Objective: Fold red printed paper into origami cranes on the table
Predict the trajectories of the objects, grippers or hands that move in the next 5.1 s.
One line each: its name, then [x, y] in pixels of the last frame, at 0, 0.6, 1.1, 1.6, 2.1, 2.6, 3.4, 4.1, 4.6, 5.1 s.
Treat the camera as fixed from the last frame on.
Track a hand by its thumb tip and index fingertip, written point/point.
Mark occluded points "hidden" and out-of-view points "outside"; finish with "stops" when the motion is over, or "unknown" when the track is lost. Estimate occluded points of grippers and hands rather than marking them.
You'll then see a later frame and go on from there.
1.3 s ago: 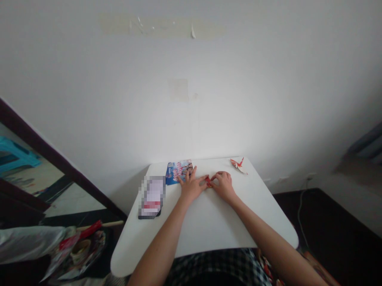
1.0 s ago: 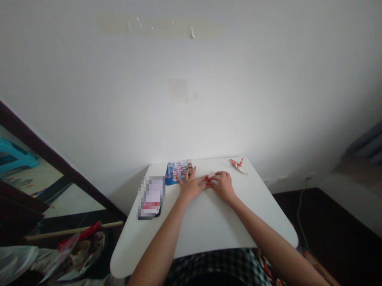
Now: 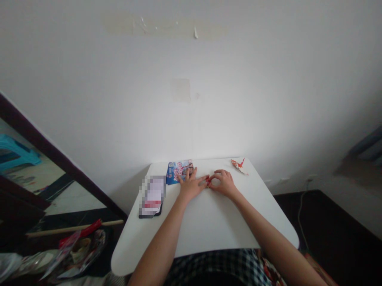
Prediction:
left hand: [207, 184]/[207, 176] [208, 186]/[207, 178] [209, 186]/[207, 177] [208, 187]/[206, 177] [208, 187]/[206, 178] [208, 187]/[206, 178] [206, 187]/[206, 183] [207, 188]/[206, 186] stops

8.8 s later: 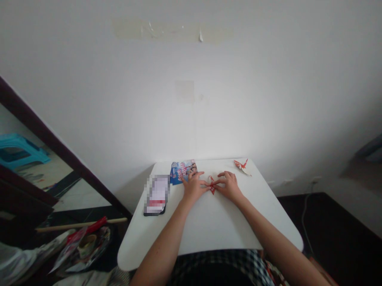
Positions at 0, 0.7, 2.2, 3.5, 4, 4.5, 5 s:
partly folded red printed paper: [213, 186] [212, 186] [212, 186] [217, 178] [214, 183] stops
right hand: [214, 186]/[213, 184] [214, 186]/[213, 184] [215, 185]/[213, 180] [222, 178]/[219, 177] [217, 182]/[215, 180] stops

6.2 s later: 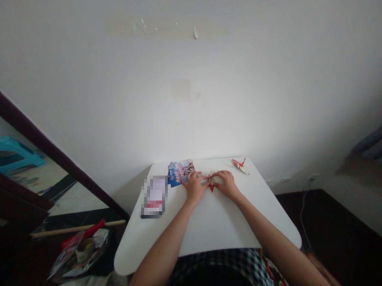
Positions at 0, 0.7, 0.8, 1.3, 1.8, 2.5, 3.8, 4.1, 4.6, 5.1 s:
right hand: [214, 184]/[212, 177] [214, 183]/[212, 178] [214, 183]/[213, 179] [215, 183]/[213, 182] stops

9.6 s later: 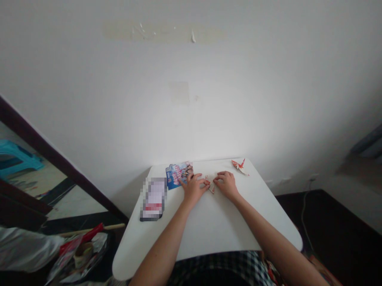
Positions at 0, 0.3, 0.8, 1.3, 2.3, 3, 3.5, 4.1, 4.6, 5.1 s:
left hand: [208, 186]/[208, 186] [208, 187]/[208, 186] [208, 187]/[207, 186] [208, 186]/[207, 186] [208, 184]/[206, 179] [207, 183]/[200, 174] [207, 183]/[201, 175] [208, 183]/[203, 175] [208, 184]/[204, 175] [207, 182]/[202, 170]

